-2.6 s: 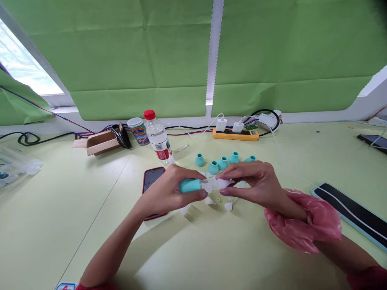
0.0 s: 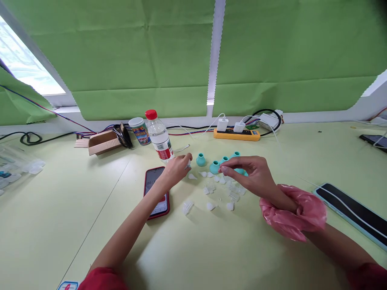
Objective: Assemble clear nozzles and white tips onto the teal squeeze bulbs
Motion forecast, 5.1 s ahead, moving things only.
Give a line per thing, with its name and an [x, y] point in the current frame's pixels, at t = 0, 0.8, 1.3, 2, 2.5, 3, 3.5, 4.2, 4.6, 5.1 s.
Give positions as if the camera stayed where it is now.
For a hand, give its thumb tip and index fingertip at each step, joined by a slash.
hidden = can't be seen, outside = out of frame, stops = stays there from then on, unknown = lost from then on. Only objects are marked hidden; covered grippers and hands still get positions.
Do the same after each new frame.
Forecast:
left hand: [188, 167]/[192, 160] [187, 160]/[190, 154] [185, 156]/[186, 154] [188, 160]/[188, 153] [209, 195]/[207, 186] [208, 181]/[210, 177] [214, 181]/[216, 171] [216, 182]/[216, 175] [215, 177]/[215, 174] [216, 175]/[214, 176]
right hand: [222, 171]/[220, 171] [219, 180]/[212, 179] [216, 184]/[211, 183] [210, 182]/[211, 182] [216, 183]/[214, 182] [220, 174]/[215, 174] [224, 177]/[216, 174] [224, 176]/[221, 177] [226, 179]/[220, 183] [229, 181]/[221, 183]

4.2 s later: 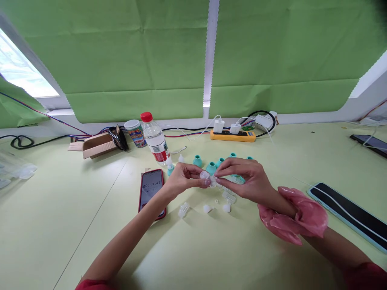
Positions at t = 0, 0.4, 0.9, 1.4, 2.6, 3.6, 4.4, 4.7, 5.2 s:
clear plastic nozzle: [209, 178] [208, 177] [209, 177] [209, 177] [208, 175] [212, 177] [210, 186] [213, 184] [213, 179]
left hand: [211, 185]/[211, 177] [209, 180]/[210, 177] [210, 178]/[209, 179] [210, 177]/[209, 180] [211, 177]/[211, 173] [219, 193]/[217, 167] [219, 197]/[218, 180] [222, 200]/[221, 177] [221, 187]/[214, 175]
right hand: [218, 179]/[215, 180] [220, 181]/[215, 186] [224, 184]/[215, 186] [223, 182]/[219, 186] [219, 183]/[216, 188] [222, 182]/[217, 179] [218, 191]/[214, 189] [221, 188]/[219, 186] [218, 187]/[213, 175]

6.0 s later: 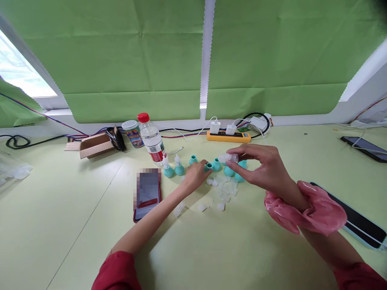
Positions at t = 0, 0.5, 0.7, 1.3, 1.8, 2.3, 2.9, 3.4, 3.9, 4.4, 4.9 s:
clear plastic nozzle: [229, 158] [226, 174] [226, 173] [219, 179] [219, 177] [217, 169] [207, 163] [207, 168] [209, 172] [211, 176] [211, 177]
teal squeeze bulb: [208, 168] [206, 171] [202, 175] [204, 181] [209, 181] [204, 175] [193, 166] [193, 169] [194, 174] [197, 178] [198, 178]
white cone tip: hidden hidden hidden hidden hidden hidden hidden [217, 169] [220, 174] stops
left hand: [212, 169]/[209, 164] [210, 179]/[217, 173] [216, 184]/[213, 180] [209, 184]/[206, 185] [213, 181]/[205, 179] [212, 176]/[201, 172] [206, 170]/[199, 166] [210, 175]/[209, 164] [211, 182]/[215, 168] [212, 185]/[216, 173] [215, 184]/[218, 172]
right hand: [229, 163]/[228, 157] [231, 181]/[229, 172] [231, 181]/[230, 171] [222, 185]/[216, 179] [222, 182]/[216, 179] [219, 170]/[210, 166] [213, 182]/[208, 184] [218, 175]/[217, 170] [220, 183]/[223, 178] [220, 186]/[224, 184] [220, 183]/[224, 183]

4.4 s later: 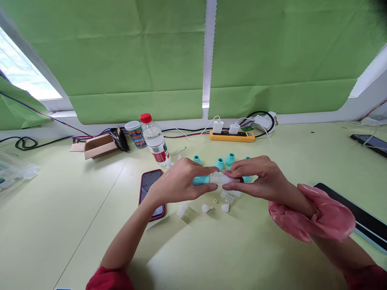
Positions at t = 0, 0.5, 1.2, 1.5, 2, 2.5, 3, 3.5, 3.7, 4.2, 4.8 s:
clear plastic nozzle: [215, 178] [215, 178] [213, 166] [209, 160] [209, 163] [209, 163] [209, 163] [209, 163] [209, 163] hidden hidden
teal squeeze bulb: [201, 180] [201, 180] [199, 168] [198, 162] [209, 167] stops
white cone tip: [226, 180] [226, 179] [221, 165] [216, 157] [209, 157] stops
clear plastic nozzle: hidden hidden hidden hidden hidden hidden [225, 186] [220, 182] [217, 179] [214, 176] [213, 177]
left hand: [216, 187]/[220, 174] [219, 186]/[222, 174] [219, 171]/[217, 170] [210, 163]/[209, 159] [188, 181]/[190, 179] [193, 181]/[195, 183] [200, 184]/[203, 188] [199, 186]/[203, 188] [201, 180]/[206, 181] [210, 176]/[210, 172] [210, 175]/[211, 172]
right hand: [225, 188]/[228, 187] [224, 185]/[229, 185] [223, 166]/[220, 166] [221, 156]/[217, 158] [216, 160]/[212, 159] [218, 164]/[216, 159] [229, 192]/[225, 184] [225, 187]/[220, 182] [223, 180]/[219, 180] [219, 179]/[218, 176] [218, 180]/[217, 176]

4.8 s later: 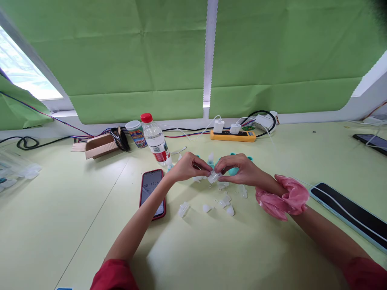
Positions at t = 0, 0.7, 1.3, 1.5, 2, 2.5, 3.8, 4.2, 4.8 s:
clear plastic nozzle: [214, 177] [214, 176] [213, 174] [214, 173] [213, 171] [210, 165] [207, 156] [209, 156] [215, 164]
teal squeeze bulb: [220, 165] [220, 165] [220, 165] [220, 165] [220, 165] [220, 165] [226, 167] [231, 167] [232, 170]
left hand: [211, 175]/[212, 172] [212, 175]/[214, 172] [214, 173]/[216, 170] [213, 173]/[217, 170] [218, 165]/[217, 176] [213, 161]/[212, 171] [208, 156]/[205, 155] [210, 160]/[209, 149] [216, 172]/[215, 161]
right hand: [219, 180]/[218, 176] [219, 180]/[218, 176] [220, 177]/[219, 173] [220, 176]/[219, 172] [221, 175]/[220, 174] [223, 163]/[221, 156] [225, 171]/[222, 164] [217, 168]/[224, 171] [222, 172]/[227, 171]

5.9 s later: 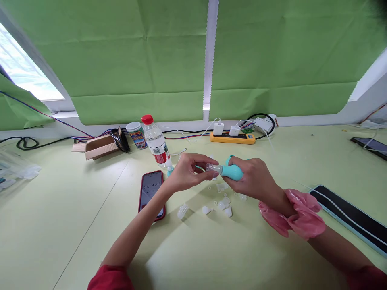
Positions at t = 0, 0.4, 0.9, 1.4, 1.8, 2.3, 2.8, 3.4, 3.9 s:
clear plastic nozzle: [213, 169] [217, 173] [216, 179] [222, 163] [201, 147] [214, 158] [218, 165] [217, 170] [216, 172]
teal squeeze bulb: [233, 172] [234, 175] [233, 179] [233, 175] [198, 167] [201, 178] [202, 181] [203, 180] [203, 177]
white cone tip: hidden hidden hidden hidden hidden hidden [217, 179] [232, 164] [231, 169]
left hand: [220, 175]/[220, 167] [223, 180]/[223, 172] [223, 187]/[228, 181] [230, 170]/[229, 166] [203, 149]/[211, 146] [219, 161]/[220, 166] [223, 167]/[221, 176] [226, 175]/[220, 184] [225, 177]/[222, 181]
right hand: [226, 174]/[231, 173] [221, 182]/[230, 182] [220, 195]/[227, 189] [219, 184]/[221, 181] [214, 180]/[213, 174] unknown

